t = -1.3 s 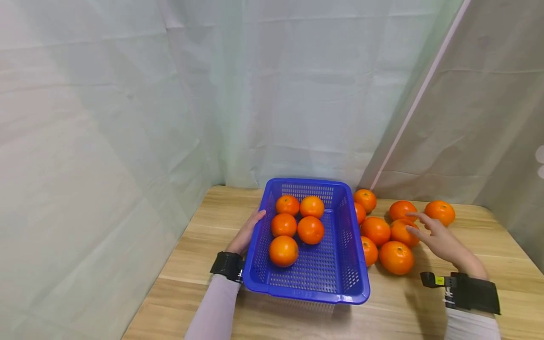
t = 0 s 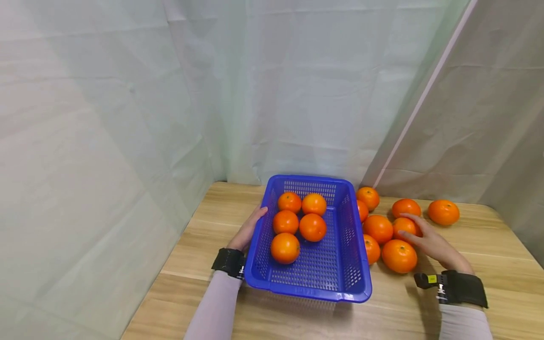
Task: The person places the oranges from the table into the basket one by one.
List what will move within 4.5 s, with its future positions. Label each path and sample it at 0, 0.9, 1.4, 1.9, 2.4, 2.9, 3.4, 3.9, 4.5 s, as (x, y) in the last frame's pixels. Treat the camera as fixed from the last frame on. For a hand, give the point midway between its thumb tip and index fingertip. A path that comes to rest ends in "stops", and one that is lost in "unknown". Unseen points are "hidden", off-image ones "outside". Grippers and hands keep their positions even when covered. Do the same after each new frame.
orange: (405, 230) (409, 230) (415, 225) (421, 217) (417, 216) (410, 215) (398, 216) (383, 218) (361, 219)
right hand: (394, 223) (398, 223) (402, 218) (403, 211) (398, 212) (393, 211) (379, 213) (365, 216) (344, 217)

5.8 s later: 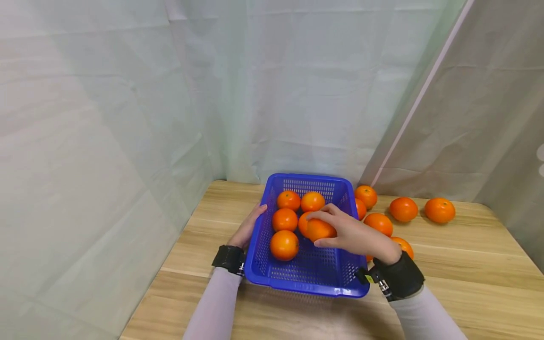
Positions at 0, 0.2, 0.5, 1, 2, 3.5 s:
orange: (321, 230) (319, 231) (315, 235) (314, 247) (314, 252) (314, 252)
right hand: (301, 234) (297, 236) (294, 239) (294, 248) (293, 253) (300, 231)

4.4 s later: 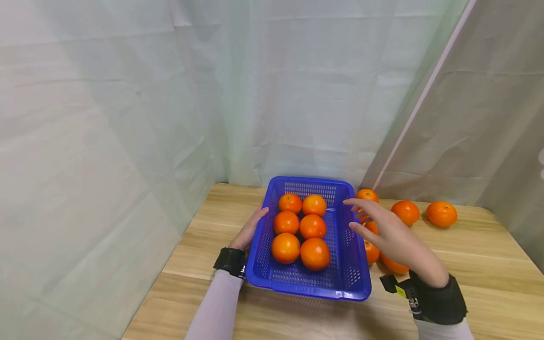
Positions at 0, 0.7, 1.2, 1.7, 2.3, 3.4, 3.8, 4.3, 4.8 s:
orange: (395, 261) (395, 261) (395, 261) (395, 261) (395, 261) (396, 256) (397, 256) (401, 256) (403, 251)
right hand: (340, 215) (383, 214) (400, 221) (394, 236) (387, 245) (383, 253) (383, 255) (387, 256) (388, 252)

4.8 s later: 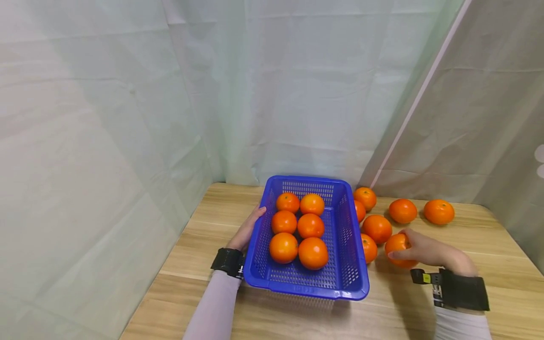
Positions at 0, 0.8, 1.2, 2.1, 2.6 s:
orange: (400, 250) (389, 232) (383, 228) (360, 218) (340, 209)
right hand: (386, 250) (374, 229) (370, 227) (345, 216) (323, 209)

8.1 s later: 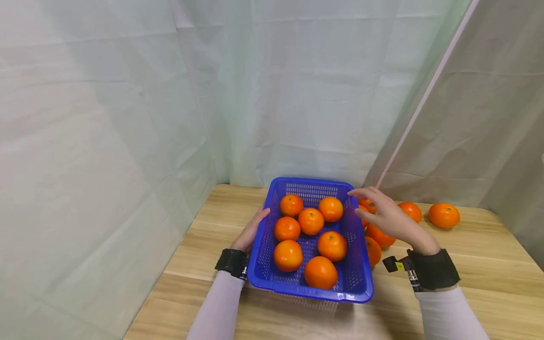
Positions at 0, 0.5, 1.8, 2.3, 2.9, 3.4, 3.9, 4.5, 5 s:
right hand: (344, 204) (356, 209) (360, 240) (354, 245) (356, 250) (352, 254) unknown

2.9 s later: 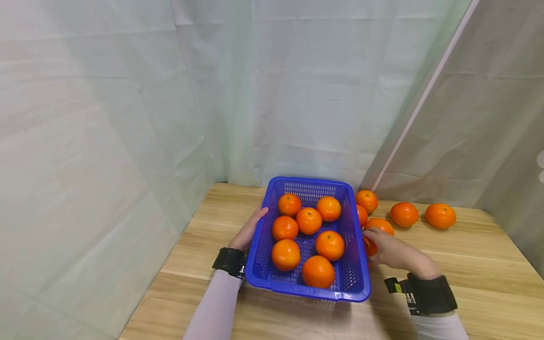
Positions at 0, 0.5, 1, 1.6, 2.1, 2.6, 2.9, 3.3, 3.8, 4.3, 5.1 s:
orange: (370, 247) (367, 249) (368, 250) (368, 252) (377, 248) (379, 239) (375, 236) (363, 233) (343, 231) (328, 236) (310, 236)

